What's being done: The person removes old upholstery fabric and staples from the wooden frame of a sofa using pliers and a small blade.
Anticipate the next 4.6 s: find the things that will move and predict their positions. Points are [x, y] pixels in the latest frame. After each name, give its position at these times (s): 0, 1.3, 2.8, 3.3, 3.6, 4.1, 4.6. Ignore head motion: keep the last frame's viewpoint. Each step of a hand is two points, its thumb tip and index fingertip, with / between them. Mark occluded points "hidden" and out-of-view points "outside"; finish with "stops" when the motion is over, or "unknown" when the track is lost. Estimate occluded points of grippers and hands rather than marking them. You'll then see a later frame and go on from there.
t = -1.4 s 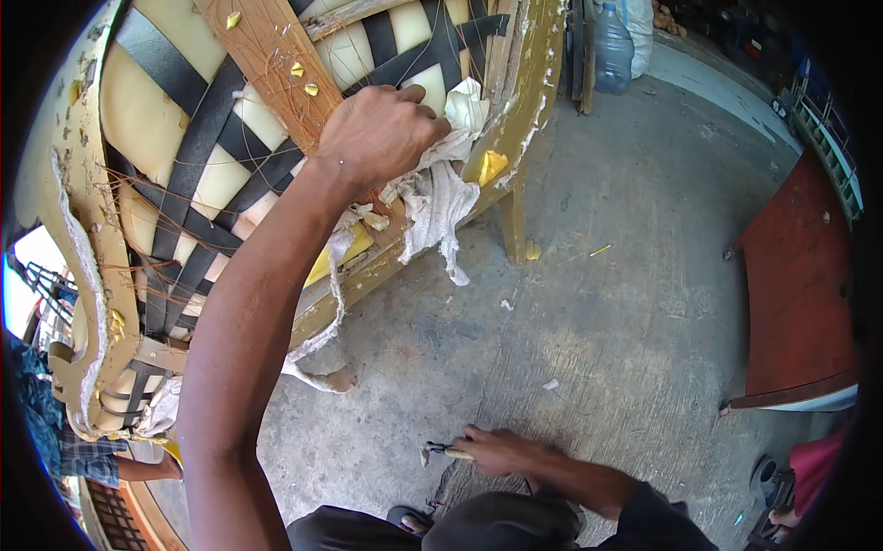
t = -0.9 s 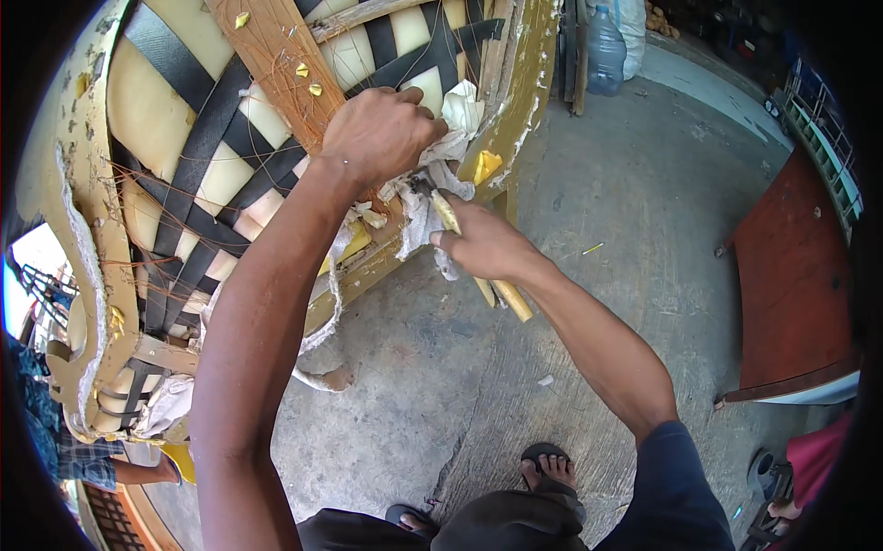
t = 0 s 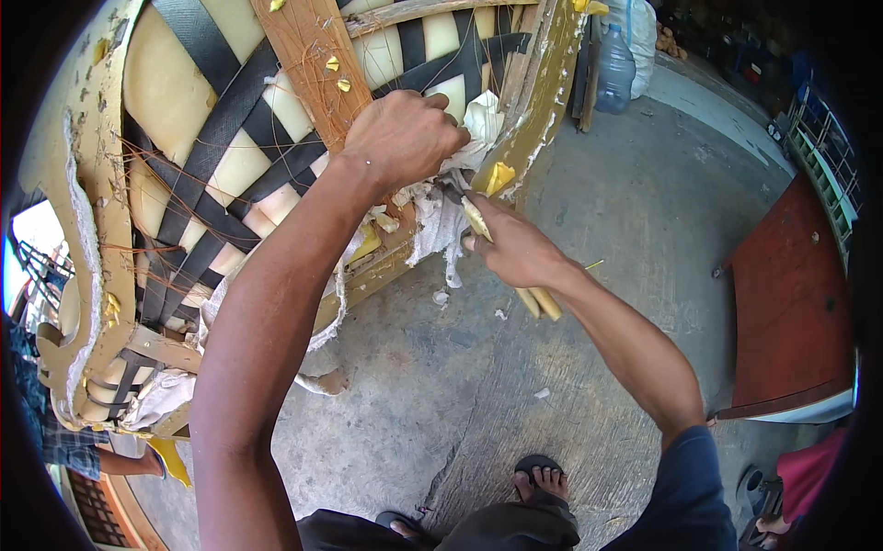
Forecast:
pliers with long cream handles: [494, 240] [469, 261] [475, 255] [475, 181] [447, 281] [482, 270] [514, 276]
torn white upholstery fabric: [448, 190] [448, 186] [449, 187] [452, 196] [457, 195] [452, 196] [437, 161]
left hand: [431, 143]/[448, 133] [435, 143]/[440, 142] [435, 131]/[439, 131] [439, 127]/[446, 124] [434, 135]/[443, 131] [456, 148]/[461, 146] [476, 170]/[458, 187]
right hand: [470, 239]/[466, 196] [458, 252]/[453, 203] [458, 254]/[463, 192] [498, 182]/[473, 165] [445, 276]/[449, 239] [464, 256]/[465, 232] [499, 262]/[499, 237]

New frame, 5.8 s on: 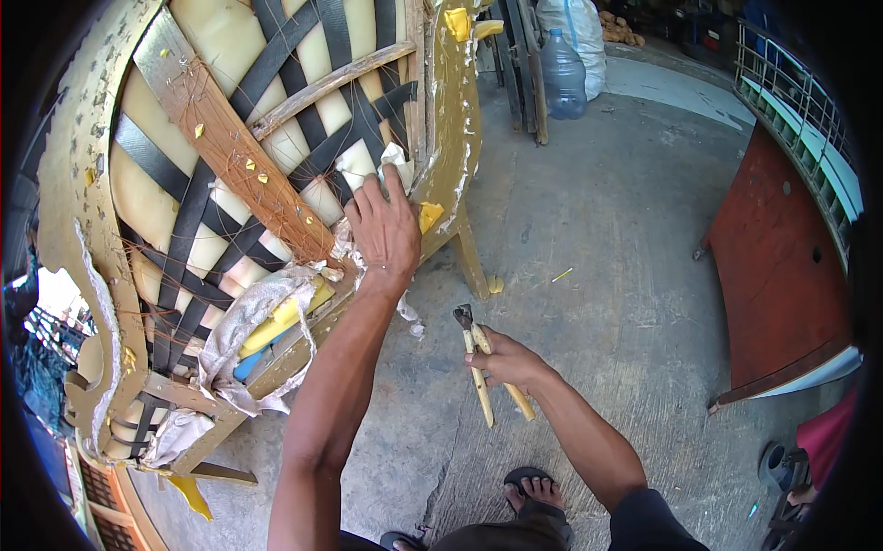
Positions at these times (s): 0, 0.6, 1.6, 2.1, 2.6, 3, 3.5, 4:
pliers with long cream handles: [483, 360] [504, 442] [467, 216] [414, 264] [470, 227] [440, 264] [448, 261] [468, 241]
torn white upholstery fabric: [362, 220] [361, 243] [386, 218] [381, 226] [391, 218] [394, 219] [387, 220] [382, 220]
left hand: [412, 202]/[390, 168] [418, 210]/[418, 198] [410, 222]/[404, 218] [407, 241]/[403, 231] [407, 227]/[399, 223] [423, 235]/[415, 229] [410, 232]/[403, 230] [414, 233]/[406, 229]
right hand: [467, 357]/[467, 331] [487, 426]/[488, 430] [432, 223]/[453, 231] [406, 268]/[407, 252] [429, 215]/[445, 235] [418, 262]/[425, 258] [422, 256]/[431, 256] [425, 234]/[452, 253]

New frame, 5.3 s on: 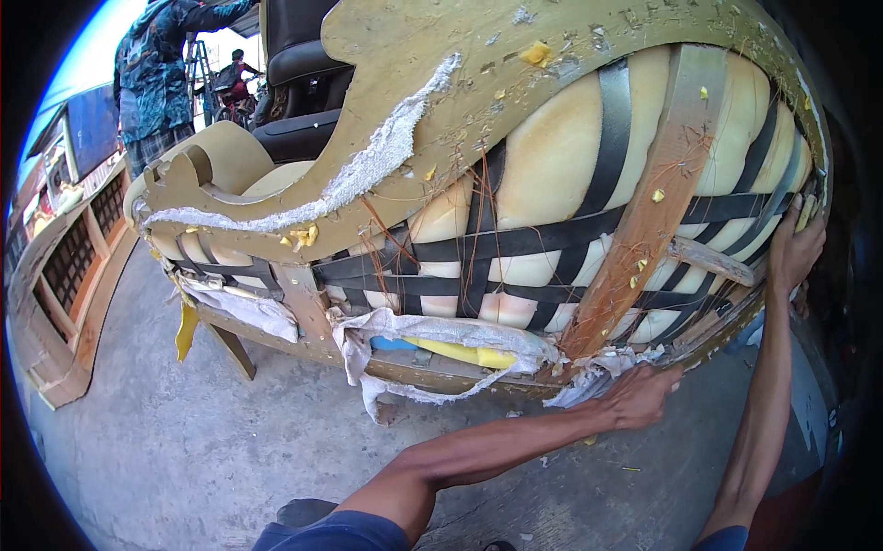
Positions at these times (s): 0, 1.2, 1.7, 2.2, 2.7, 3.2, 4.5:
pliers with long cream handles: [806, 212] [522, 519] [548, 521] [539, 515] [513, 508] [519, 486] [513, 224]
torn white upholstery fabric: [604, 375] [586, 355] [590, 357] [597, 356] [602, 381] stops
left hand: [656, 391]/[668, 378] [626, 340]/[617, 359] [603, 366]/[591, 376] [616, 357]/[589, 393] [368, 277]/[358, 249] [345, 204]/[340, 184] [412, 151]/[401, 134]
right hand: [798, 191]/[816, 194] [509, 522]/[510, 521] [541, 510]/[541, 507] [528, 514]/[530, 508] [502, 526]/[501, 507] [508, 514]/[509, 495] [445, 218]/[501, 170]

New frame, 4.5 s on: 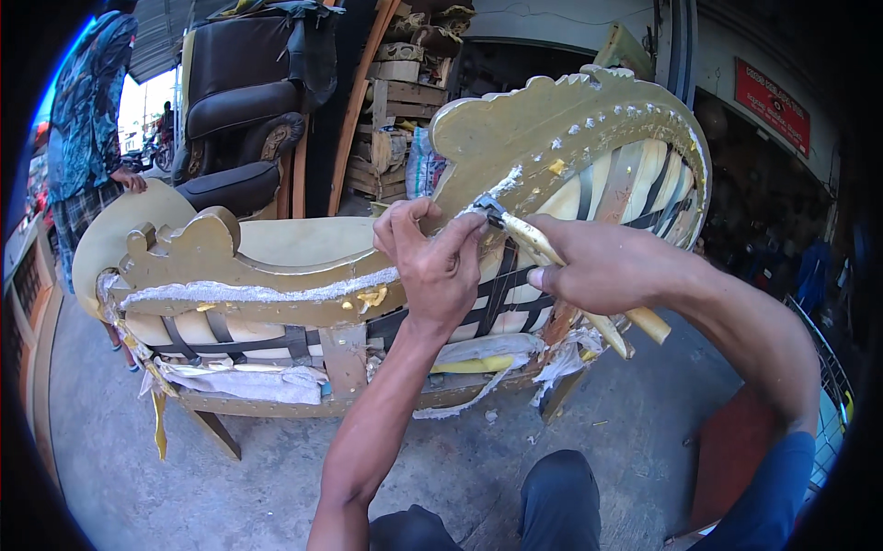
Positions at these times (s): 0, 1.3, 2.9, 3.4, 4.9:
pliers with long cream handles: [566, 269] [479, 314] [364, 428] [441, 344] [464, 335]
left hand: [478, 226]/[475, 215] [390, 209]/[383, 236] [384, 235]/[359, 261] [382, 237]/[374, 257] [333, 247]/[337, 238]
right hand: [539, 271]/[541, 238] [523, 281]/[441, 279] [356, 434]/[369, 422] [458, 310]/[401, 312] [490, 287]/[420, 293]

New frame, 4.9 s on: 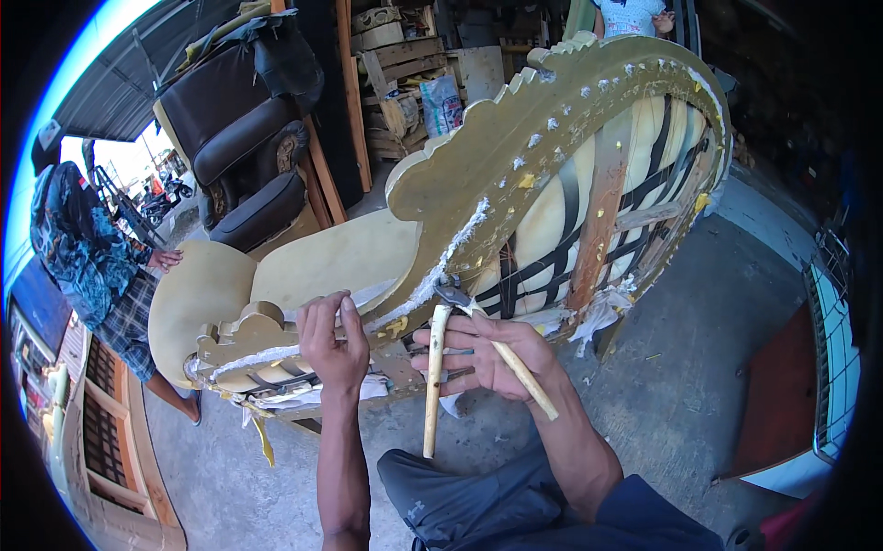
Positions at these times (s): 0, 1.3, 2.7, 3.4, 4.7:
pliers with long cream handles: [469, 351] [483, 369] [537, 360] [544, 287] [505, 308]
left hand: [351, 299]/[352, 289] [443, 311]/[452, 295] [477, 286]/[478, 268] [472, 257]/[481, 243] [420, 278]/[425, 279]
right hand: [481, 312]/[431, 317] [469, 352]/[456, 345] [523, 356]/[519, 347] [530, 300]/[535, 282] [504, 312]/[516, 306]

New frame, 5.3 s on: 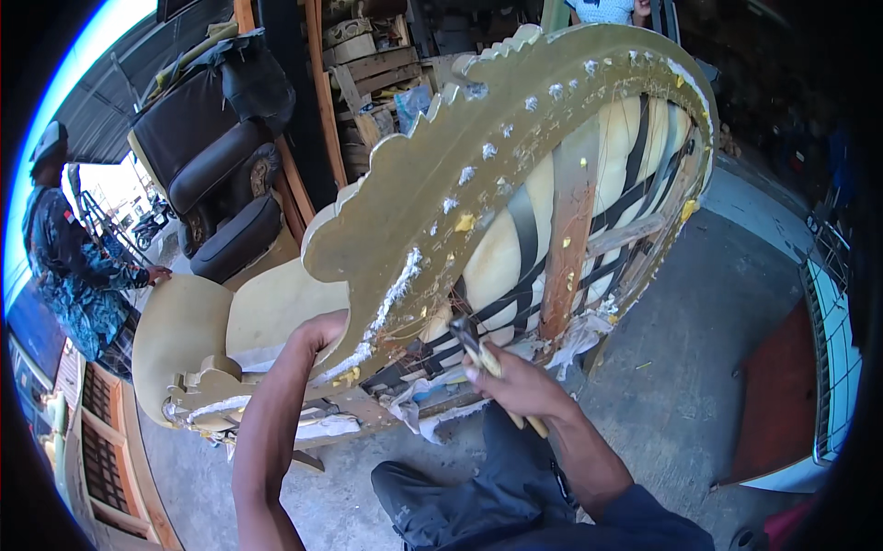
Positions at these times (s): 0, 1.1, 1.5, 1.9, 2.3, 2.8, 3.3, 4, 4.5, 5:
pliers with long cream handles: [491, 368] [647, 513] [748, 383] [785, 282] [710, 183] [590, 146] [567, 109] [461, 110] [434, 105] hidden
gold-framed sofa: [407, 282] [407, 282] [407, 282] [407, 282] [407, 282] [461, 306] [454, 266] [420, 235] [388, 221] [363, 232]
left hand: [386, 330]/[383, 316] [320, 375]/[328, 379] [700, 138]/[681, 117] [625, 80]/[623, 95] [617, 87]/[611, 99] [671, 159]/[681, 233] [579, 84]/[614, 139] [481, 54]/[488, 88] [437, 64]/[434, 83] [713, 295]/[714, 296]
right hand: [471, 373]/[472, 361] [642, 533]/[642, 532] [735, 475]/[737, 476] [768, 276]/[773, 281] [690, 180]/[698, 189] [574, 144]/[578, 155] [550, 110]/[554, 126] [445, 105]/[451, 113] [415, 106]/[421, 109] [604, 175]/[608, 173]

